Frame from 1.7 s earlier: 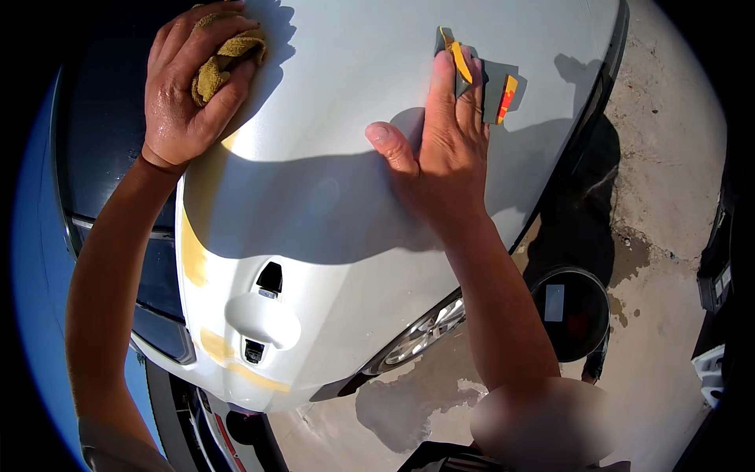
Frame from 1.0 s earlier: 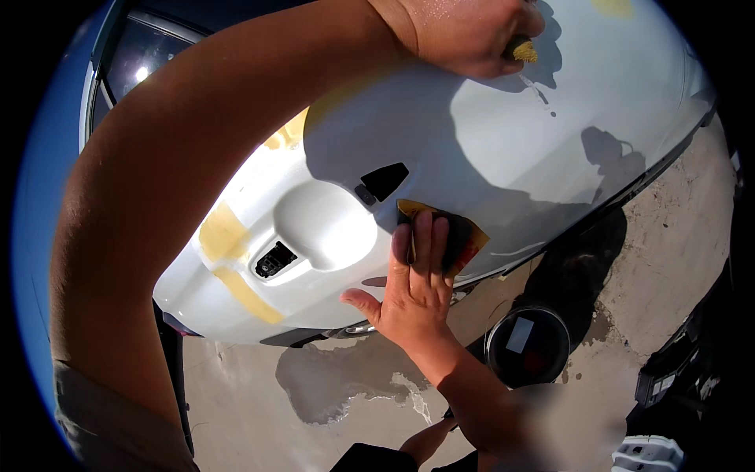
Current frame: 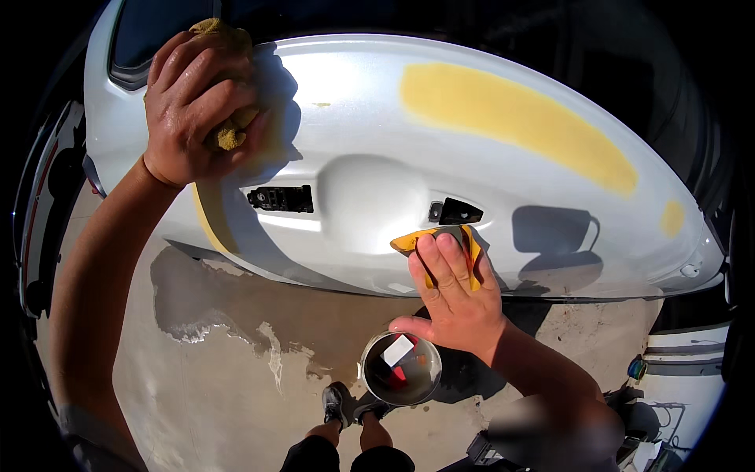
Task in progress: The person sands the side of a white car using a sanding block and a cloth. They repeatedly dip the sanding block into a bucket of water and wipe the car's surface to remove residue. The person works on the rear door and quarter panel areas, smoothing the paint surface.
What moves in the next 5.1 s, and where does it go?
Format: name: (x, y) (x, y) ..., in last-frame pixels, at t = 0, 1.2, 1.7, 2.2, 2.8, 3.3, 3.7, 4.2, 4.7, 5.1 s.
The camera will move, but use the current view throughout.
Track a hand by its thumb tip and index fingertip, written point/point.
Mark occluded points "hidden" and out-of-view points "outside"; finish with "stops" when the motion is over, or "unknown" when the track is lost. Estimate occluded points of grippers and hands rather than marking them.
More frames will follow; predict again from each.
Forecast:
yellow cloth: (228, 94) (156, 171) (164, 170) (169, 176) (165, 178) (277, 348) (390, 382) (386, 381) stops
gray sandpaper with yellow backing: (439, 250) (412, 235) (377, 219) (327, 239) (425, 240) (561, 286) (427, 375) (413, 361) hidden hidden
left hand: (253, 105)/(248, 97) (192, 165)/(178, 167) (195, 163)/(180, 162) (189, 160)/(176, 160) (172, 175)/(163, 175) (292, 340)/(286, 339) (399, 379)/(394, 374) (394, 386)/(387, 381) (388, 389)/(383, 388) (391, 389)/(384, 387)
right hand: (400, 323)/(413, 258) (332, 311)/(332, 244) (328, 302)/(325, 243) (314, 298)/(292, 262) (386, 289)/(367, 256) (522, 318)/(540, 291) (433, 382)/(433, 369) (407, 393)/(401, 390) (399, 351)/(399, 349) (391, 378)/(394, 376)

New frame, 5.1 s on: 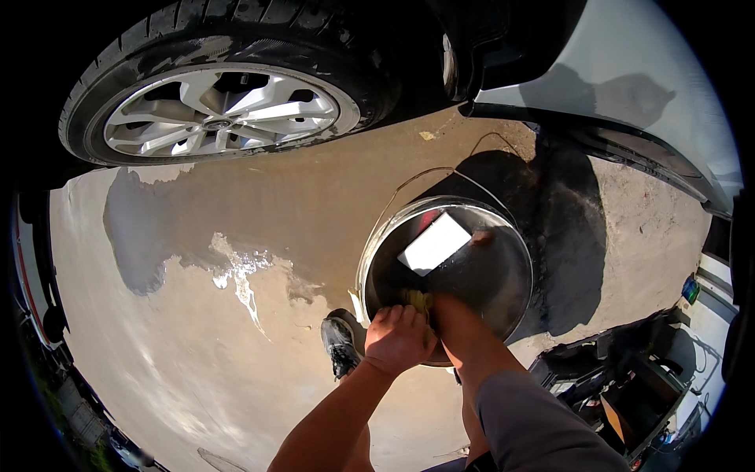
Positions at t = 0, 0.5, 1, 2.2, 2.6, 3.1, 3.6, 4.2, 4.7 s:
orange sandpaper sheet: (476, 244) (476, 244) (476, 244) (476, 244) (465, 248) (452, 253) (439, 257) (450, 254) (450, 235)
red sandpaper sheet: (440, 296) (440, 296) (440, 296) (440, 296) (440, 296) (428, 272) (480, 281) hidden hidden
purple and yellow sanding disc: hidden (467, 287) (432, 268) (432, 268) (432, 268) (432, 268) hidden hidden hidden
right hand: (420, 286)/(424, 282) (462, 294)/(460, 279) (466, 300)/(471, 273) (440, 286)/(439, 282) (420, 281)/(420, 280) (410, 277)/(409, 272) (459, 253)/(434, 258) (439, 279)/(441, 254) (415, 226)/(416, 217)

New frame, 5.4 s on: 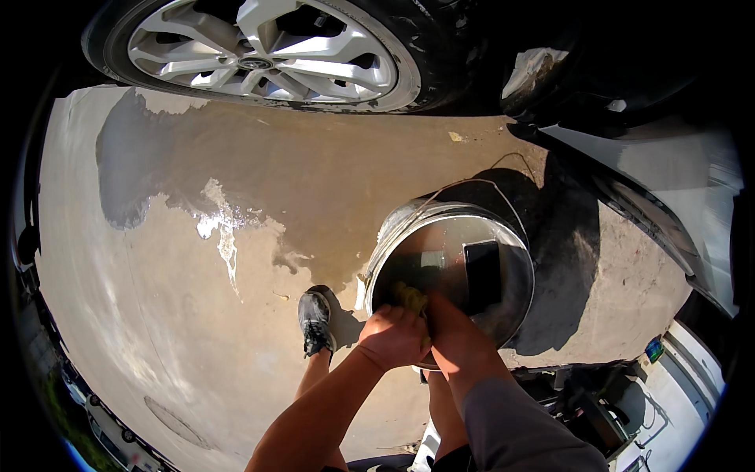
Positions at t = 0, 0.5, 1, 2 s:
gray-green sandpaper piece: (432, 250) (435, 260) (485, 307) hidden
right hand: (409, 276)/(410, 269) (422, 260)/(424, 250) (485, 256)/(449, 248) (469, 300)/(478, 268)

